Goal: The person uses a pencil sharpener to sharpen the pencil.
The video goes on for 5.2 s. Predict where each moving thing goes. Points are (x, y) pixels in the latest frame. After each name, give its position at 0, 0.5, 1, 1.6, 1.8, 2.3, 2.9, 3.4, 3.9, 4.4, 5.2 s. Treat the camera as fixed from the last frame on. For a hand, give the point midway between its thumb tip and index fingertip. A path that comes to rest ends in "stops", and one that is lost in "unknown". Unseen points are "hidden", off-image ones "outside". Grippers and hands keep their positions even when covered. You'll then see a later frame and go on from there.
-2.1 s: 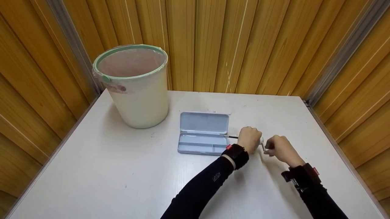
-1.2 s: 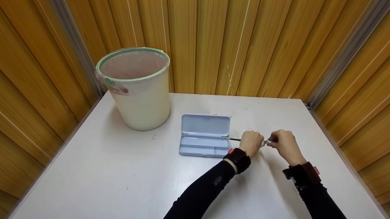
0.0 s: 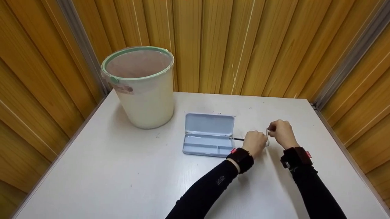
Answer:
right hand: (272, 133) (270, 135) (272, 142) unknown

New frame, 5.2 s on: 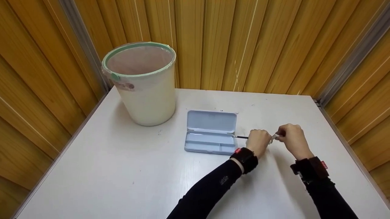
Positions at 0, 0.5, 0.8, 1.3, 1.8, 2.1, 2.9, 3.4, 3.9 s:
right hand: (280, 138) (276, 131) (274, 136) (273, 144) (273, 153) (274, 155) (275, 158) (279, 152) (280, 144)

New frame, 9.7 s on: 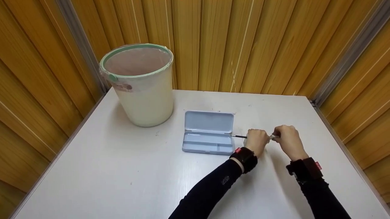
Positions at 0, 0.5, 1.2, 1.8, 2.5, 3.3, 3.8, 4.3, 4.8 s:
left hand: (269, 143) (269, 142) (266, 140) (266, 141) (266, 140) (265, 137) stops
right hand: (276, 140) (275, 137) (273, 130) (272, 131) (270, 137) (268, 145) unknown

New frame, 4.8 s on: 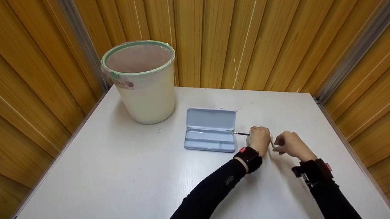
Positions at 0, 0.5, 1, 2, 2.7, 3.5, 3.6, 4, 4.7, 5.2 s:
right hand: (277, 152) (279, 145) (279, 138) (273, 134) (271, 150) (277, 150) (278, 147) (278, 136) (276, 130) (275, 128)

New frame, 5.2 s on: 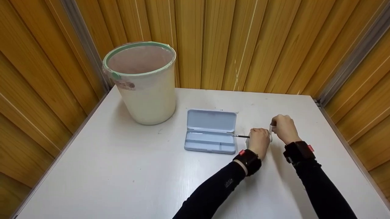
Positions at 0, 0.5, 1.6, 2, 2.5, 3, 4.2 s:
right hand: (276, 130) (273, 131) (270, 144) (272, 152) (276, 155) (280, 143) (273, 130)

